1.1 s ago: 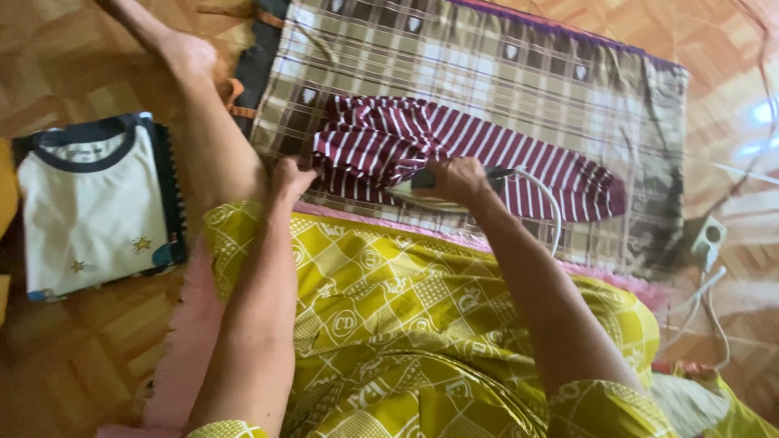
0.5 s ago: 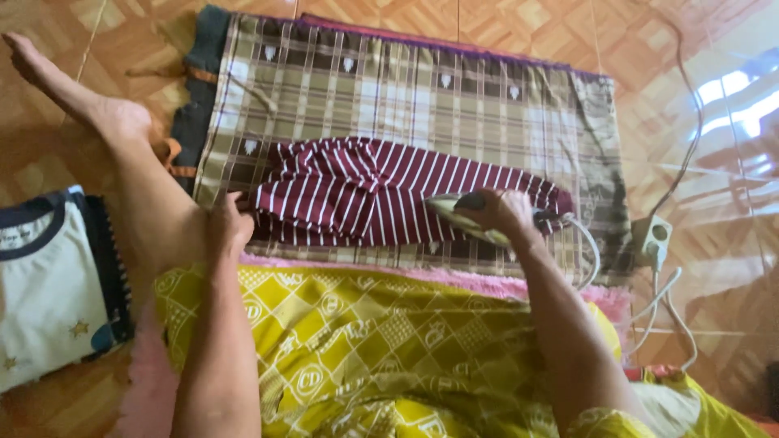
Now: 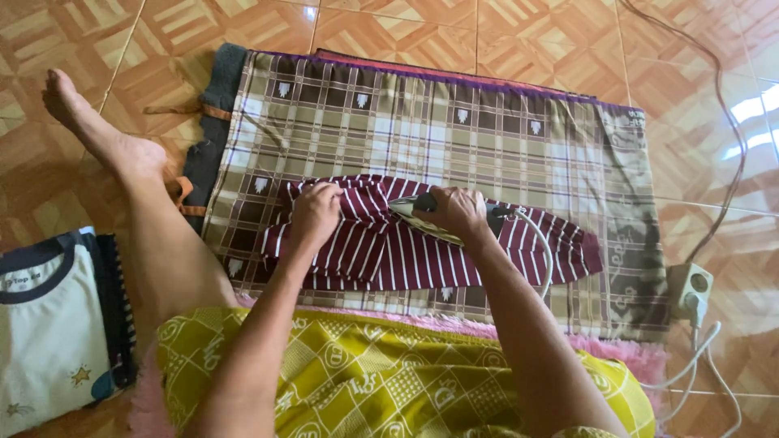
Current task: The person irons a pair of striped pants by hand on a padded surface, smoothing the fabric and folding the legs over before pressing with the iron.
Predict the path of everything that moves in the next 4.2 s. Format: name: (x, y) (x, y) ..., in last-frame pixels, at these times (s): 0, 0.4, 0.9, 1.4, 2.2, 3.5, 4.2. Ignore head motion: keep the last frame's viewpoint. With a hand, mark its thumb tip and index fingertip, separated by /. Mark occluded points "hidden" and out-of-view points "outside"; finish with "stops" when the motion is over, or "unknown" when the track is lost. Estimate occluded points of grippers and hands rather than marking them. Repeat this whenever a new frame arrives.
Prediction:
corded clothes iron: (448, 217) (467, 213) (435, 209) (414, 198) (409, 196) (417, 198) (367, 182)
left hand: (334, 200)/(341, 194) (369, 197)/(370, 189) (347, 231)/(349, 230) (348, 234)/(350, 238) (303, 177)/(302, 178) (312, 187)/(308, 188) (299, 188)/(287, 183)
right hand: (415, 215)/(435, 204) (437, 215)/(454, 203) (409, 215)/(422, 201) (387, 203)/(402, 191) (382, 199)/(398, 189) (386, 200)/(407, 190) (337, 186)/(359, 177)

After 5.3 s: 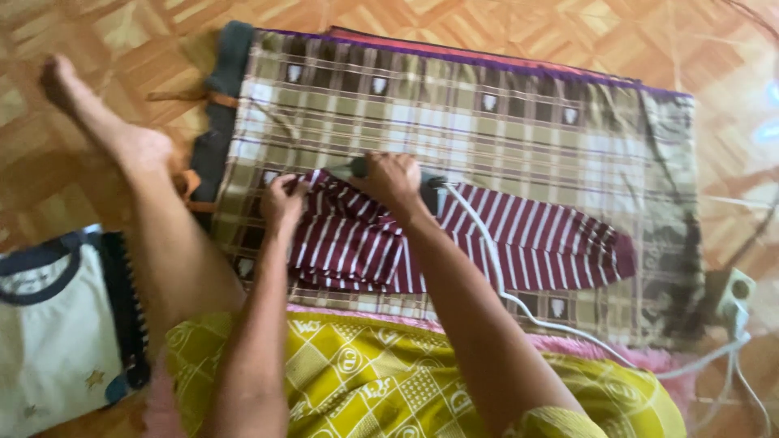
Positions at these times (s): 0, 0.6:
corded clothes iron: (386, 183) (492, 218)
left hand: (306, 183)/(293, 177) (216, 262)/(184, 232)
right hand: (351, 186)/(375, 171) (467, 191)/(476, 200)

